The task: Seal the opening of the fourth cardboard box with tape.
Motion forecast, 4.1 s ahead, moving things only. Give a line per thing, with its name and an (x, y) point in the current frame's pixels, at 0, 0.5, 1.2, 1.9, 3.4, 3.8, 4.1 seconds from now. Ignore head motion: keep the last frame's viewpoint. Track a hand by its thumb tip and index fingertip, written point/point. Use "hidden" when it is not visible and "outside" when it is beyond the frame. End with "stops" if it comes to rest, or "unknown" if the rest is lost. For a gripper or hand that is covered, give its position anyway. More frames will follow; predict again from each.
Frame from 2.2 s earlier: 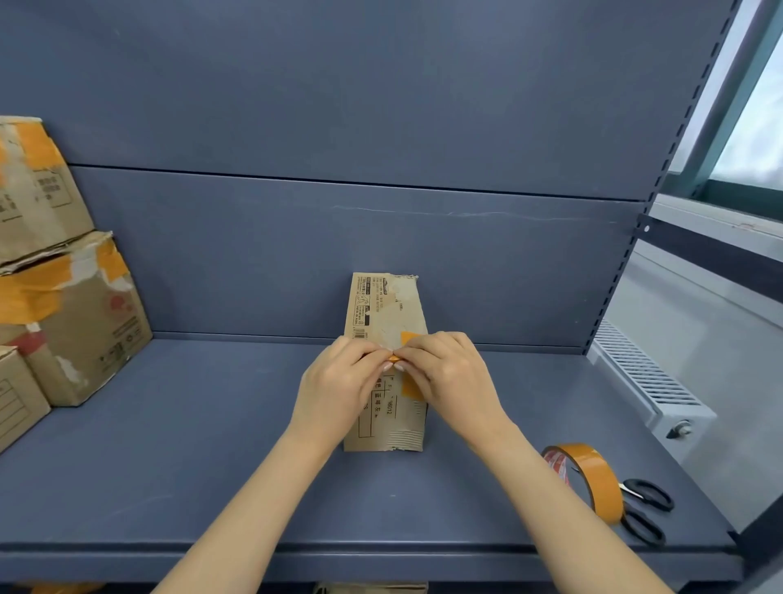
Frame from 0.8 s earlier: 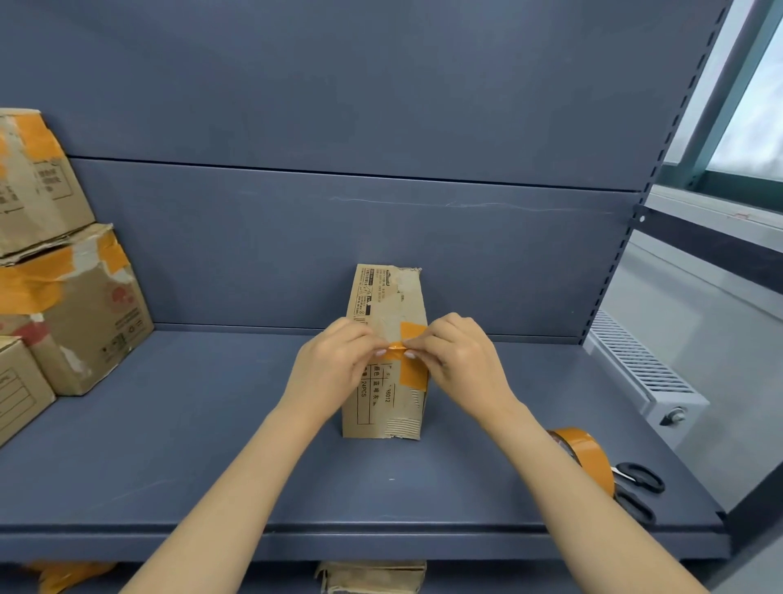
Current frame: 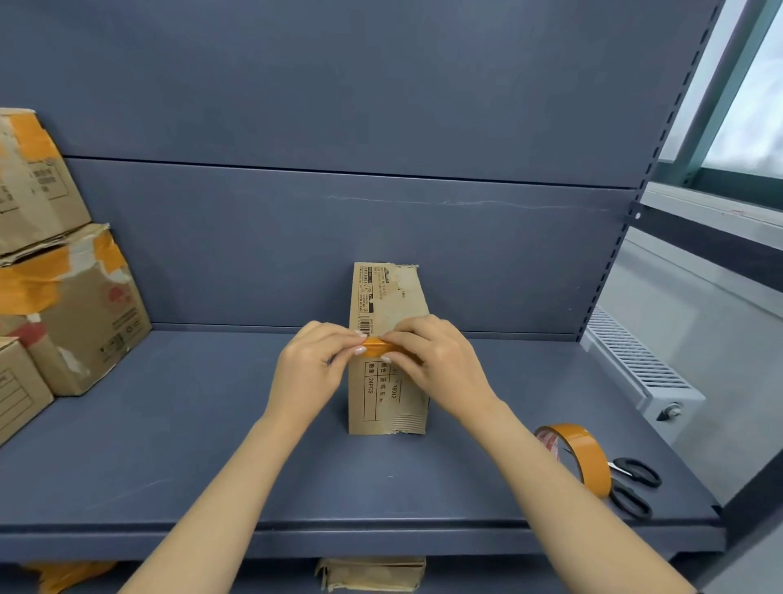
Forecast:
narrow printed cardboard box: (389, 349) (389, 349) (389, 349) (402, 352) (405, 304) stops
left hand: (362, 343)/(362, 339) (351, 357)/(349, 329) (352, 379)/(336, 344) (368, 423)/(355, 390) (372, 318)/(367, 298) (368, 316)/(364, 296) (417, 388)/(410, 364)
right hand: (384, 347)/(386, 334) (407, 340)/(407, 325) (433, 368)/(449, 329) (416, 435)/(423, 391) (410, 303)/(428, 275) (411, 307)/(439, 280) (469, 352)/(492, 310)

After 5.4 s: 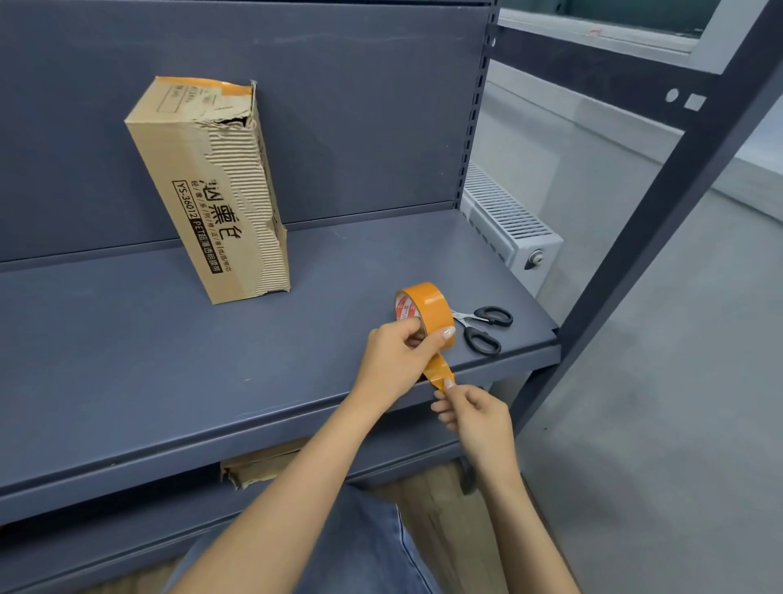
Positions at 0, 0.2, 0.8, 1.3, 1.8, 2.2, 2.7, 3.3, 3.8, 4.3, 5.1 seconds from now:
orange tape roll: (425, 316) (425, 315) (425, 316) (423, 320) (421, 314) (422, 311) (387, 269) (379, 279) (410, 295) (406, 304) (408, 308)
left hand: (446, 330)/(427, 355) (443, 323)/(429, 354) (445, 324)/(425, 356) (443, 327)/(430, 359) (438, 317)/(435, 326) (439, 305)/(445, 300) (398, 271)/(405, 261) (393, 286)/(397, 272) (429, 328)/(406, 341) (421, 342)/(407, 332) (470, 466)/(471, 474)
right hand: (447, 380)/(432, 396) (450, 384)/(443, 406) (443, 375)/(431, 404) (443, 379)/(436, 401) (450, 393)/(433, 407) (439, 391)/(438, 403) (469, 382)/(465, 411) (473, 413)/(468, 442) (475, 459)/(471, 488) (477, 470)/(466, 495) (460, 487)/(457, 499)

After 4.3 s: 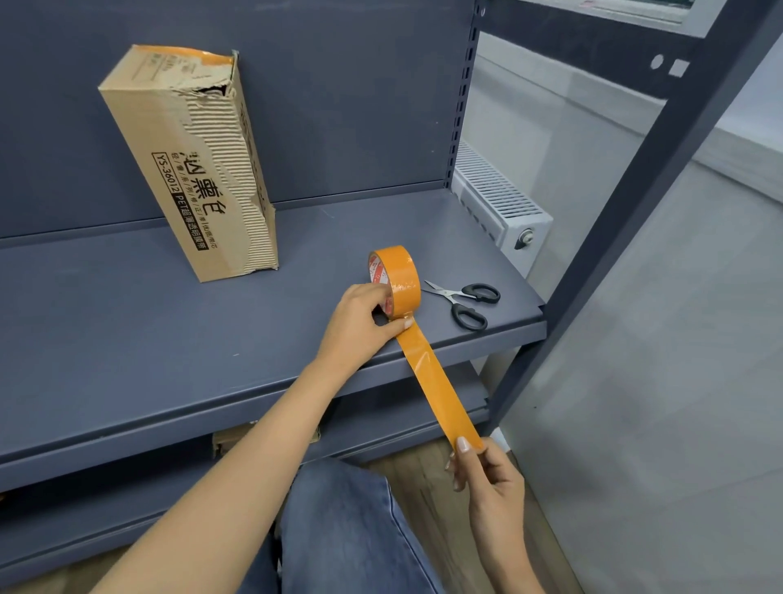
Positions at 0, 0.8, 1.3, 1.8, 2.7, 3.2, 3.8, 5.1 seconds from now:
black-handled scissors: (462, 300) (462, 300) (462, 300) (462, 300) (484, 378) (481, 374) (485, 388) (472, 291)
short strip of orange tape: hidden hidden hidden hidden hidden hidden (438, 423) (365, 374)
left hand: (409, 318)/(395, 309) (455, 437)/(456, 444) (452, 433)/(452, 432) (454, 431)/(453, 432) (449, 441)/(451, 441) (450, 440)/(452, 440) (434, 447)/(439, 451) (363, 395)/(365, 392)
right hand: (462, 441)/(451, 465) (444, 457)/(442, 469) (487, 414)/(488, 418) (461, 309)/(476, 283) (482, 392)/(486, 390) (483, 384)/(494, 387) (499, 397)/(500, 403) (473, 246)/(490, 268)

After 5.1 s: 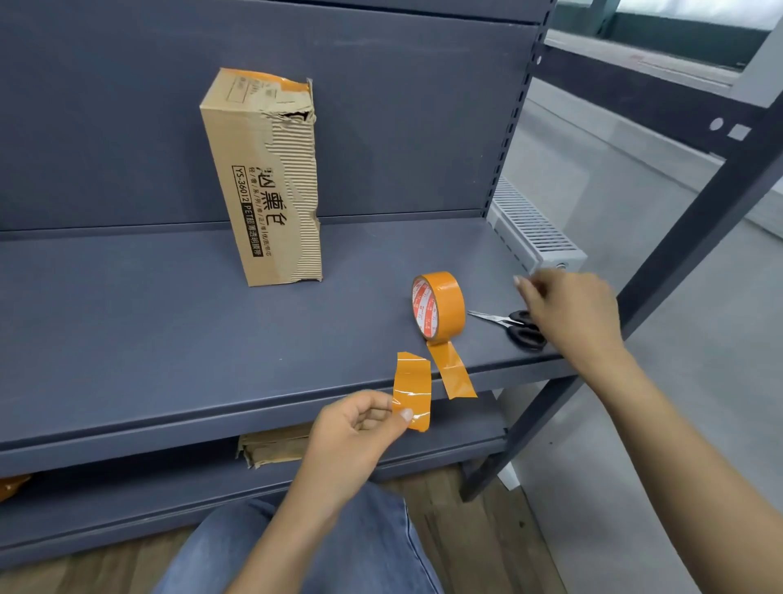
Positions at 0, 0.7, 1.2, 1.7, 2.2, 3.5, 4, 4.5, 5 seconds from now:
short strip of orange tape: (412, 391) (366, 365) (317, 234) (290, 107) (291, 107) (296, 131) (299, 135) (290, 122) (289, 127)
left hand: (409, 411)/(412, 408) (363, 388)/(366, 389) (330, 275)/(331, 278) (299, 134)/(300, 145) (300, 138)/(296, 138) (303, 153)/(300, 152) (308, 160)/(302, 160) (284, 123)/(287, 125) (298, 141)/(293, 104)
right hand: (518, 278)/(532, 300) (365, 321)/(367, 325) (320, 187)/(318, 188) (287, 66)/(288, 70) (288, 87)/(290, 89) (295, 115)/(293, 112) (300, 150)/(298, 118) (297, 145)/(293, 102) (302, 161)/(298, 109)

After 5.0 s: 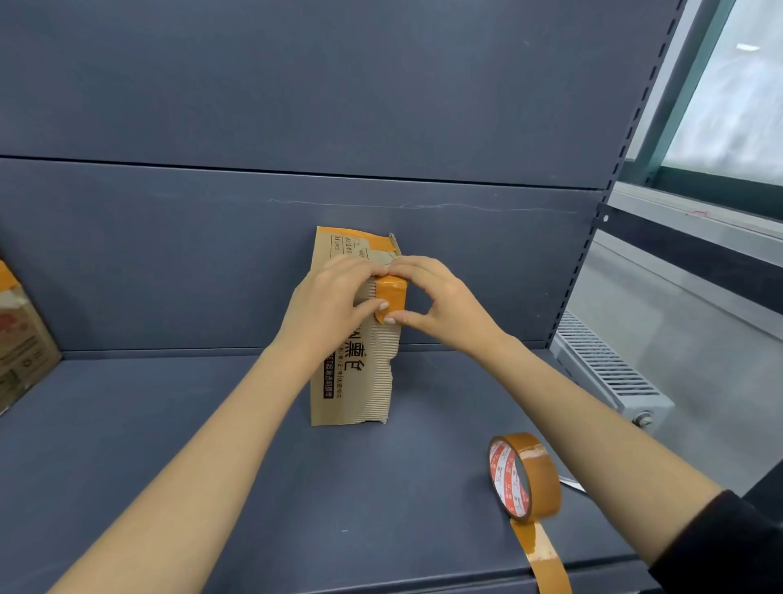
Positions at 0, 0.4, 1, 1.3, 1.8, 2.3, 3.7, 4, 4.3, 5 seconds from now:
left hand: (386, 298)/(384, 266) (387, 327)/(386, 271) (384, 320)/(384, 268) (396, 308)/(388, 266) (384, 279)/(386, 277) (375, 279)/(376, 277) (377, 337)/(379, 261) (381, 288)/(382, 270) (379, 282)/(381, 283) (422, 291)/(414, 257)
right hand: (386, 315)/(385, 268) (385, 332)/(388, 266) (390, 339)/(390, 266) (391, 291)/(388, 264) (394, 285)/(391, 282) (390, 281)/(390, 283) (382, 325)/(379, 265) (391, 287)/(383, 273) (388, 286)/(384, 280) (468, 359)/(464, 318)

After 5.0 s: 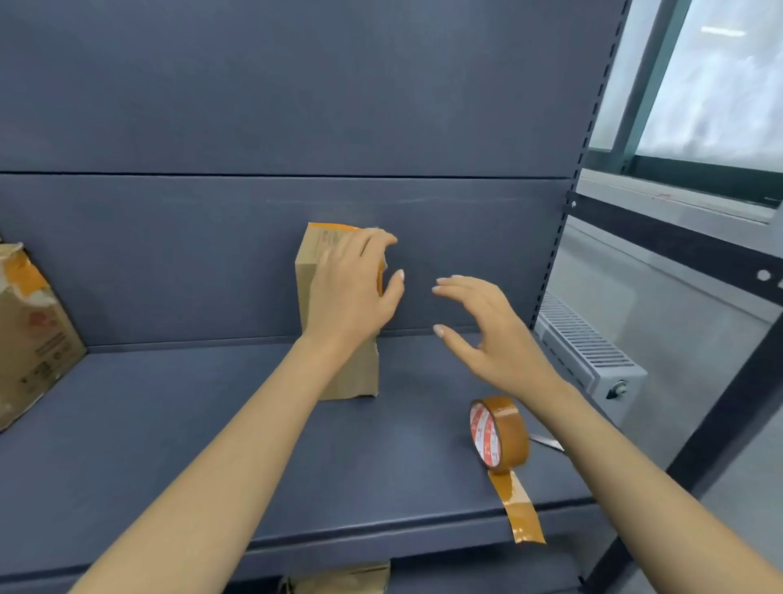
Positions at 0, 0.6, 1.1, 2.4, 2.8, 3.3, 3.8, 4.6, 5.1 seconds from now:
orange tape roll: (499, 434) (499, 432) (494, 427) (494, 428) (494, 427) (497, 425) (513, 401) (489, 393) (491, 389)
left hand: (397, 268)/(390, 241) (501, 426)/(485, 424) (518, 444)/(510, 450) (520, 448)/(515, 453) (522, 450)/(513, 455) (521, 447)/(518, 454) (537, 420)/(551, 420) (501, 377)/(503, 381) (509, 422)/(509, 408)
right hand: (439, 325)/(436, 291) (546, 521)/(559, 544) (530, 517)/(518, 550) (537, 528)/(539, 525) (527, 515)/(523, 525) (535, 513)/(536, 522) (533, 519)/(532, 509) (559, 577)/(551, 578) outside

